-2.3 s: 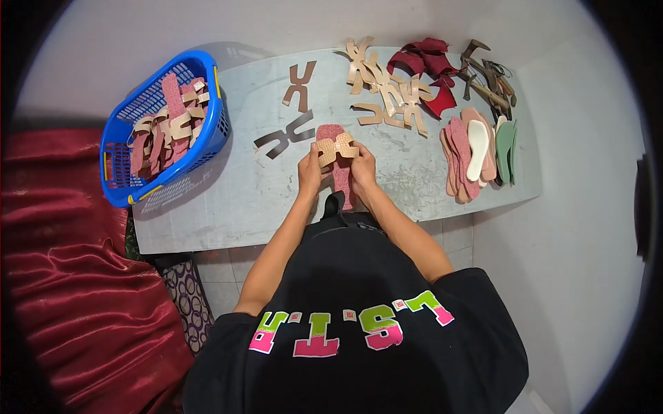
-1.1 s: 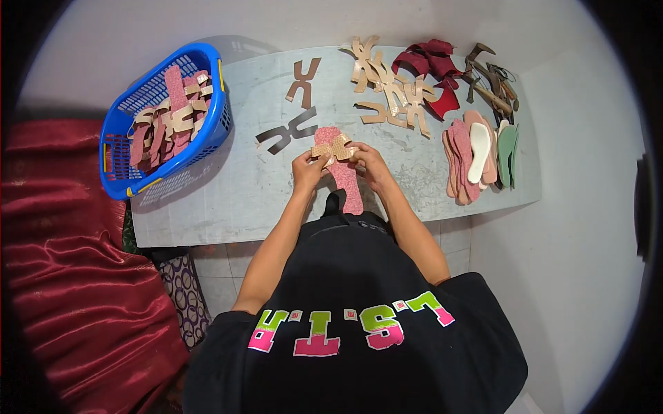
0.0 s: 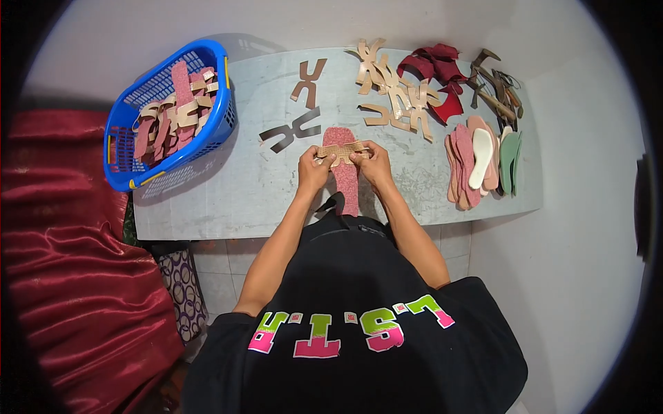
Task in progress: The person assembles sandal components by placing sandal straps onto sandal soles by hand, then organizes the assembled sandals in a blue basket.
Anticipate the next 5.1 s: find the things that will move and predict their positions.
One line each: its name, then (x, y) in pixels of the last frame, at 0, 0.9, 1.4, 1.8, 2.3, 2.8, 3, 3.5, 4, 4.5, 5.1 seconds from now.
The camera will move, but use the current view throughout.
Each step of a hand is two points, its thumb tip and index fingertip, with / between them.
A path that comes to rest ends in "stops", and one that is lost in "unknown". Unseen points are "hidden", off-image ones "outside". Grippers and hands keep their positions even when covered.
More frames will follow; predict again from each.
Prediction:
pink sandal sole with beige strap: (343, 168) (234, 132) (173, 102) (183, 101) (191, 104) (194, 106) (193, 105) (194, 105) (194, 105) (194, 105) (186, 104)
left hand: (329, 156)/(327, 156) (214, 119)/(211, 113) (155, 87)/(150, 83) (175, 116)/(169, 81) (185, 123)/(178, 85) (188, 123)/(180, 87) unknown
right hand: (351, 156)/(353, 148) (238, 114)/(243, 106) (172, 80)/(177, 59) (179, 101)/(182, 74) (197, 112)/(189, 80) (201, 98)/(193, 82) (199, 101)/(190, 79) (203, 111)/(193, 80) (200, 102)/(192, 84) (202, 110)/(192, 81) (190, 109)/(183, 81)

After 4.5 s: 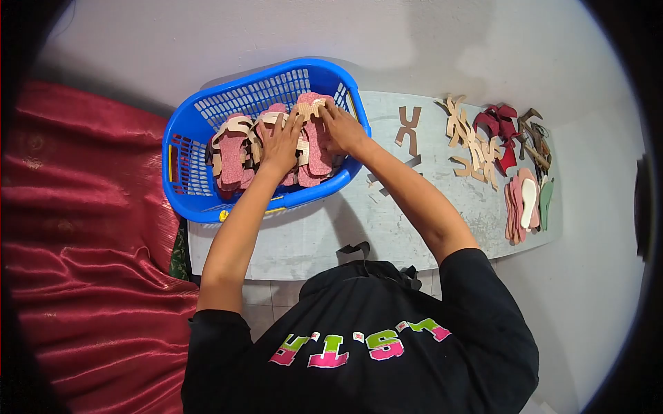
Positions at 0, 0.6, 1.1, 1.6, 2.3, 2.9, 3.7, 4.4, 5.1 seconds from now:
pink sandal sole: (517, 203) (517, 203) (517, 203) (517, 203) (517, 203) (519, 204) (444, 208) (445, 212) (442, 214)
left hand: (288, 150)/(302, 117) (286, 146)/(301, 111) (302, 153)/(299, 123) (417, 239)/(425, 220) (489, 209)/(495, 196) (519, 206)/(525, 199) (457, 236)/(446, 215) (453, 197)/(454, 188) (454, 137)/(457, 124)
right hand: (329, 142)/(322, 107) (325, 139)/(323, 105) (342, 153)/(346, 117) (433, 230)/(441, 211) (497, 225)/(499, 214) (522, 228)/(527, 220) (461, 230)/(459, 217) (470, 203)/(469, 197) (470, 137)/(469, 134)

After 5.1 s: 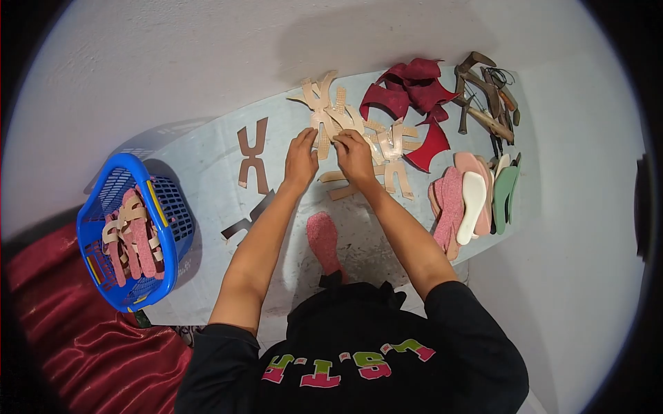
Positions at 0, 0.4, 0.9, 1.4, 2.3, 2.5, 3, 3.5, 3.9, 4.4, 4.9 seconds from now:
pink sandal sole: (326, 248) (326, 248) (326, 248) (326, 248) (326, 248) (327, 244) (324, 237) (329, 226) (316, 243) (311, 236) (327, 234)
beige H-shaped sandal strap: (321, 116) (308, 148) (334, 233) (323, 232) (291, 232) (279, 236) (262, 232) (298, 232) (289, 225) (290, 236) (318, 243)
left hand: (313, 152)/(315, 130) (304, 177)/(306, 168) (304, 248)/(286, 227) (300, 264)/(312, 258) (294, 257)/(294, 251) (286, 257)/(287, 250) (261, 260)/(264, 250) (296, 256)/(287, 249) (286, 259)/(278, 247) (295, 262)/(286, 253) (293, 263)/(276, 241)
right hand: (339, 145)/(337, 139) (349, 164)/(345, 162) (359, 257)/(355, 249) (353, 256)/(349, 246) (346, 241)/(344, 228) (324, 270)/(314, 265) (322, 259)/(315, 254) (329, 251)/(327, 242) (326, 261)/(314, 254) (311, 270)/(310, 261) (339, 254)/(337, 257)

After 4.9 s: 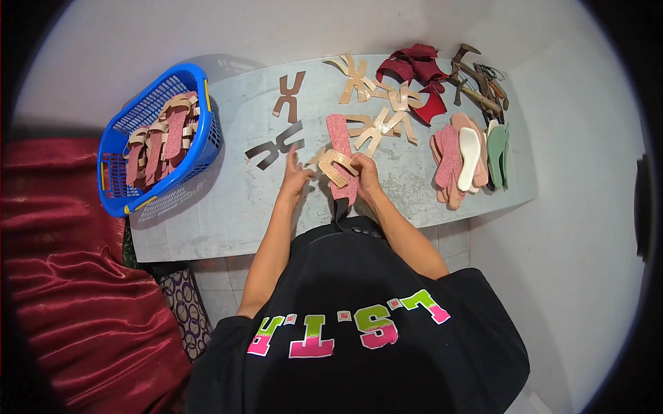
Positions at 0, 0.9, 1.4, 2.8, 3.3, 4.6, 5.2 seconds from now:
pink sandal sole: (342, 158) (344, 158) (343, 159) (325, 152) (336, 150) stops
left hand: (310, 169)/(298, 151) (325, 166)/(322, 154) (325, 167)/(320, 155) (316, 163)/(310, 154) (324, 167)/(315, 155) (332, 174)/(324, 158) (328, 170)/(321, 158)
right hand: (353, 160)/(351, 162) (353, 156)/(349, 158) (351, 157)/(349, 156) (352, 153)/(340, 155) (348, 160)/(348, 159) stops

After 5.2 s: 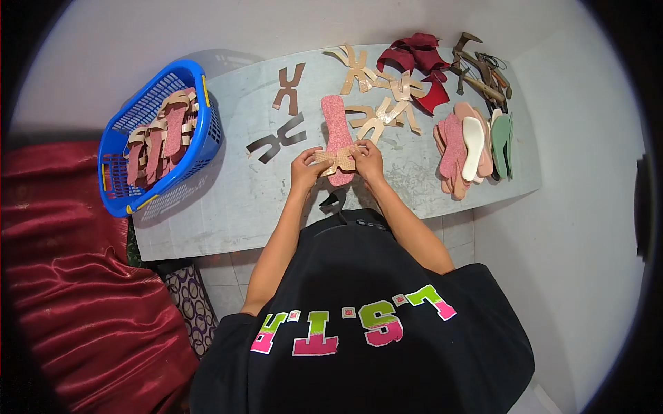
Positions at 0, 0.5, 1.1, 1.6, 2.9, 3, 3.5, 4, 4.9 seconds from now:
pink sandal sole: (338, 140) (324, 145) (325, 141) (330, 141) (332, 137) (328, 135) (333, 133) (336, 139) (348, 147)
beige H-shaped sandal strap: (337, 160) (328, 164) (329, 160) (334, 162) (336, 160) (333, 157) (339, 156) (340, 166) (355, 172)
left hand: (330, 162)/(323, 150) (321, 166)/(318, 156) (322, 163)/(318, 154) (326, 164)/(322, 156) (328, 161)/(323, 151) (326, 158)/(320, 147) (329, 158)/(323, 150) (333, 166)/(329, 162) (346, 166)/(342, 165)
right hand: (350, 149)/(352, 145) (345, 153)/(345, 149) (340, 163)/(344, 147) (345, 164)/(348, 151) (349, 161)/(353, 143) (347, 159)/(352, 139) (347, 158)/(349, 144) (348, 157)/(353, 151) (362, 171)/(365, 151)

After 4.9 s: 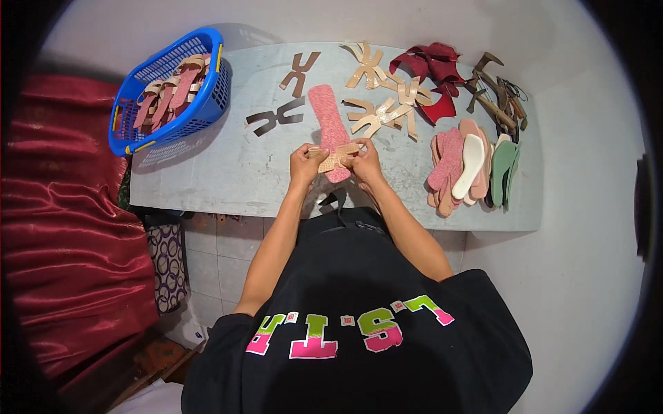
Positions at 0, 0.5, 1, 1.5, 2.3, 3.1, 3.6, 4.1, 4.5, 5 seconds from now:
pink sandal sole: (333, 132) (318, 128) (271, 118) (176, 118) (180, 71) (183, 76) (183, 76) (182, 77) (179, 76) (172, 77)
beige H-shaped sandal strap: (335, 158) (322, 148) (274, 143) (179, 140) (180, 83) (183, 90) (183, 87) (184, 88) (180, 87) (173, 86)
left hand: (326, 150)/(324, 149) (317, 154)/(312, 143) (269, 147)/(264, 135) (174, 145)/(171, 135) (175, 86)/(169, 83) (176, 94)/(175, 89) (175, 90)/(176, 86) (177, 89)/(176, 89) (174, 89)/(173, 89) (167, 87)/(168, 86)
right hand: (341, 157)/(350, 141) (331, 154)/(339, 135) (282, 145)/(293, 127) (181, 142)/(188, 125) (186, 83)/(194, 71) (187, 89)/(198, 75) (188, 87)/(198, 74) (188, 88)/(198, 76) (183, 87)/(194, 75) (175, 84)/(185, 73)

